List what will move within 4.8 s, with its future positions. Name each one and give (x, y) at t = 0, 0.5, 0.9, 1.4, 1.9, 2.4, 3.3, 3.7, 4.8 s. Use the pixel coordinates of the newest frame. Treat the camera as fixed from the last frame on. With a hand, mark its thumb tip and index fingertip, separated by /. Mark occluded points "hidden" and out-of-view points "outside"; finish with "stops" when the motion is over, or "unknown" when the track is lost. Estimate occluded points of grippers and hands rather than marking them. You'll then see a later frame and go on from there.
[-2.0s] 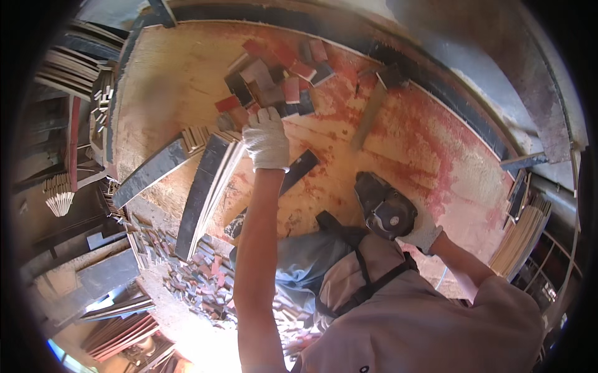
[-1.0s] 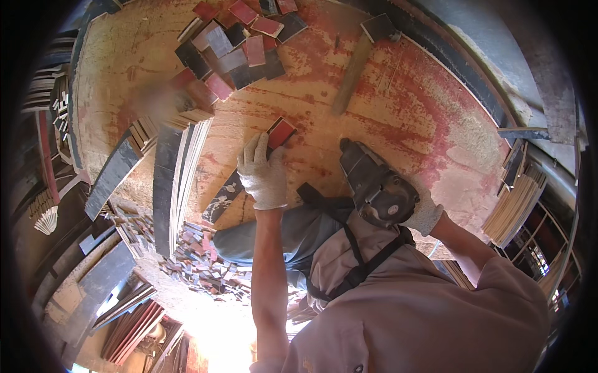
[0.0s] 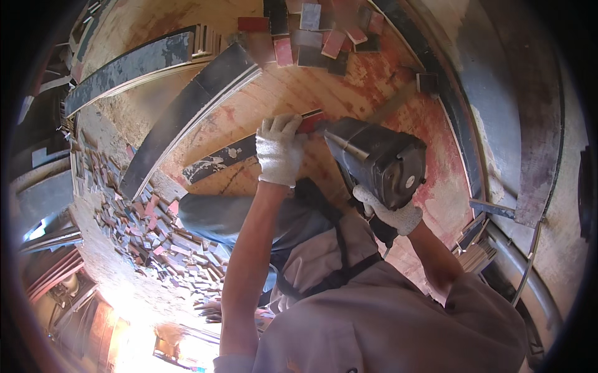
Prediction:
black pneumatic nail gun: (376, 160) (377, 162) (393, 182) (387, 182) (384, 190) (378, 199) (378, 201) (378, 194) (369, 150)
chipped black plywood strip: (250, 147) (252, 146) (256, 163) hidden hidden hidden hidden hidden hidden
black plywood strip: (178, 114) (178, 114) (178, 114) (178, 114) (257, 138) stops
small dark wood block: (337, 63) (337, 63) (337, 63) (337, 63) (337, 63) (341, 69) (307, 115) (307, 115) (302, 116)
left hand: (300, 138)/(300, 119) (281, 147)/(270, 120) (285, 151)/(274, 129) (184, 155)/(150, 129) (263, 149)/(248, 126) (341, 81)/(333, 72) (303, 128)/(294, 107) (305, 126)/(295, 107) (299, 132)/(289, 104)
right hand: (353, 196)/(353, 185) (362, 192)/(364, 190) (384, 211)/(390, 198) (381, 213)/(391, 192) (374, 222)/(389, 193) (368, 231)/(383, 200) (371, 233)/(381, 200) (363, 228)/(377, 195) (355, 184)/(355, 176)

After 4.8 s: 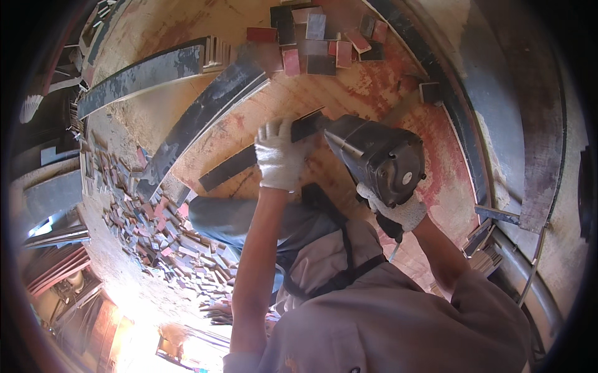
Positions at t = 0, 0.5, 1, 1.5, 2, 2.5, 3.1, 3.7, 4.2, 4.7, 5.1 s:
black pneumatic nail gun: (374, 158) (401, 174) (392, 181) (387, 191) (381, 199) (378, 203) (379, 205) (379, 206) (379, 206) (375, 162) (382, 160)
black plywood strip: (257, 152) (261, 170) hidden hidden hidden hidden hidden hidden hidden hidden hidden
worn black plywood strip: (192, 121) (192, 121) (192, 121) (263, 152) stops
small dark wood block: (307, 126) (321, 125) hidden hidden hidden hidden hidden hidden hidden hidden hidden
small black wood block: (320, 65) (320, 65) (320, 65) (320, 65) (317, 77) (309, 124) (313, 125) (315, 125) (317, 123) (319, 121) (324, 122)
left hand: (305, 141)/(295, 114) (281, 166)/(271, 143) (202, 157)/(165, 135) (271, 161)/(261, 138) (318, 89)/(310, 66) (310, 137)/(298, 112) (314, 136)/(303, 115) (315, 135)/(304, 114) (314, 135)/(302, 119) (320, 134)/(311, 119) (322, 136)/(313, 114)
right hand: (359, 191)/(360, 184) (382, 210)/(384, 198) (380, 213)/(391, 195) (377, 227)/(390, 201) (373, 232)/(386, 198) (370, 235)/(374, 205) (378, 232)/(377, 206) (370, 234)/(376, 205) (367, 237)/(378, 204) (369, 199)/(363, 184) (365, 196)/(366, 189)

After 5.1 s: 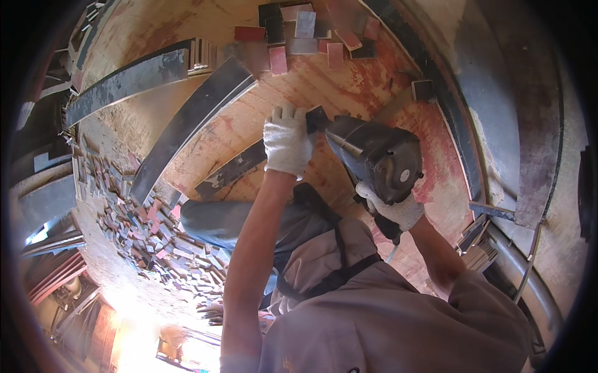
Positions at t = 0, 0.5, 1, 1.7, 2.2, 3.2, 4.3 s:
black pneumatic nail gun: (376, 158) (389, 163) (386, 186) (382, 189) (379, 195) (375, 201) (375, 175)
worn black plywood strip: (257, 154) (255, 155) (116, 258) hidden hidden hidden hidden
black plywood strip: (183, 124) (183, 124) (183, 124) (238, 160) (251, 157) stops
small pink wood block: (278, 61) (278, 61) (278, 61) (278, 61) (271, 59) (304, 124) (308, 122)
left hand: (314, 134)/(305, 111) (278, 150)/(269, 132) (137, 259)/(110, 257) (244, 172)/(230, 145) (294, 70)/(271, 63) (299, 140)/(289, 118) (305, 138)/(296, 120)
right hand: (358, 195)/(360, 187) (369, 207)/(366, 188) (378, 219)/(389, 196) (374, 222)/(384, 199) (371, 225)/(386, 192) (367, 232)/(381, 196) (366, 212)/(361, 193)

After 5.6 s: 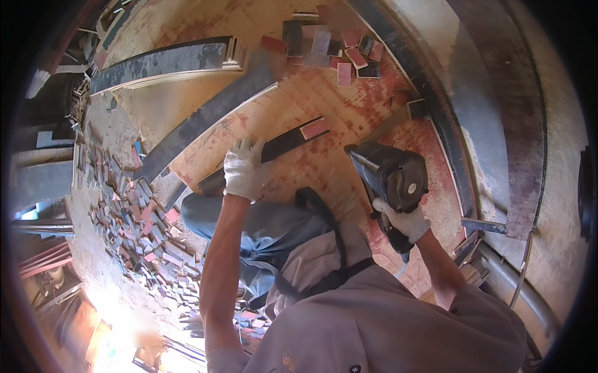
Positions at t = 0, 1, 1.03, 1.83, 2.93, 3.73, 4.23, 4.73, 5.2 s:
black pneumatic nail gun: (390, 175) (378, 195) (378, 196) (374, 206) (371, 206) (377, 160) (370, 152) (391, 184) (393, 182)
dark gray plywood strip: (201, 119) (245, 146) (252, 151) (266, 156) (266, 156) (266, 156) (266, 156) (264, 156) (227, 193)
small pink wood block: (344, 75) (344, 75) (344, 75) (329, 125) (315, 127) (316, 128) (318, 126) (320, 125) (282, 152)
left hand: (270, 164)/(262, 142) (242, 155)/(229, 132) (253, 162)/(240, 140) (320, 136)/(317, 121) (308, 143)/(300, 125) (312, 141)/(304, 126) (302, 150)/(291, 124) (277, 163)/(269, 142) (232, 209)/(216, 182)
right hand: (373, 201)/(377, 204) (365, 223)/(375, 206) (365, 224)/(375, 208) (366, 235)/(373, 212) (361, 239)/(374, 209) (359, 189)/(360, 186) (354, 189)/(349, 181) (376, 215)/(384, 200) (381, 209)/(383, 204)

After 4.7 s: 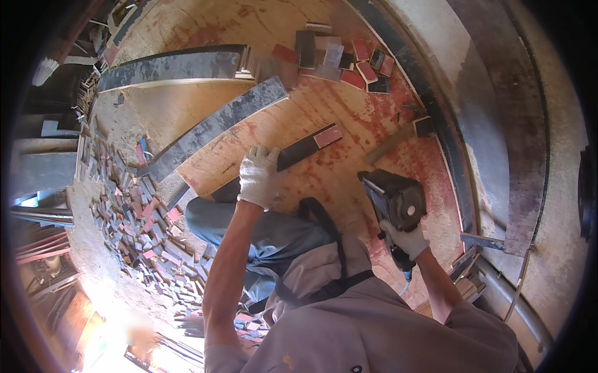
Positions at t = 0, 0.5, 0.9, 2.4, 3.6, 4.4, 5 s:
black pneumatic nail gun: (394, 199) (396, 196) (387, 195) (373, 216) (377, 214) (375, 179) (382, 181)
dark gray plywood strip: (271, 165) (234, 201) hidden hidden hidden hidden hidden
mottled gray plywood strip: (213, 126) (213, 126) (212, 125) (267, 165) stops
small pink wood block: (328, 137) (290, 164) hidden hidden hidden hidden hidden
small gray wood block: (333, 55) (333, 55) (333, 55) (327, 143) (326, 144) (323, 144) (319, 143)
left hand: (283, 172)/(277, 151) (238, 216)/(224, 189) (220, 137)/(207, 110) (314, 158)/(311, 137) (310, 158)/(309, 138) (315, 157)/(314, 137) (288, 167)/(282, 142)
right hand: (378, 228)/(386, 214) (383, 222)/(385, 217) (374, 224)/(385, 209) (367, 243)/(377, 216) (370, 243)/(379, 216) (359, 211)/(364, 208) (363, 217)/(365, 199)

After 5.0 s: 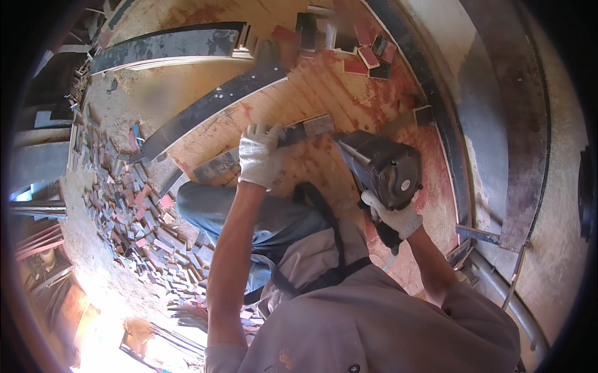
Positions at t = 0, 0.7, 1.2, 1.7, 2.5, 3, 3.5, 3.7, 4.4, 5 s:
black pneumatic nail gun: (381, 168) (379, 186) (375, 194) (368, 200) (372, 202) (368, 197) (364, 192) (359, 184) (368, 165) (383, 182)
white-spotted black plywood strip: (204, 107) (204, 107) (260, 148) (255, 150) stops
small red wood block: (355, 67) (355, 67) (355, 67) (354, 81) (312, 130) stops
left hand: (285, 150)/(280, 124) (217, 119)/(204, 92) (287, 141)/(281, 115) (347, 93)/(346, 80) (303, 144)/(301, 124) (303, 143)/(299, 124) (306, 141)/(303, 124) (306, 141)/(302, 125) (307, 142)/(305, 119) (275, 156)/(270, 133)
right hand: (361, 203)/(363, 186) (368, 216)/(380, 196) (365, 225)/(380, 199) (359, 232)/(376, 201) (368, 230)/(368, 202) unknown

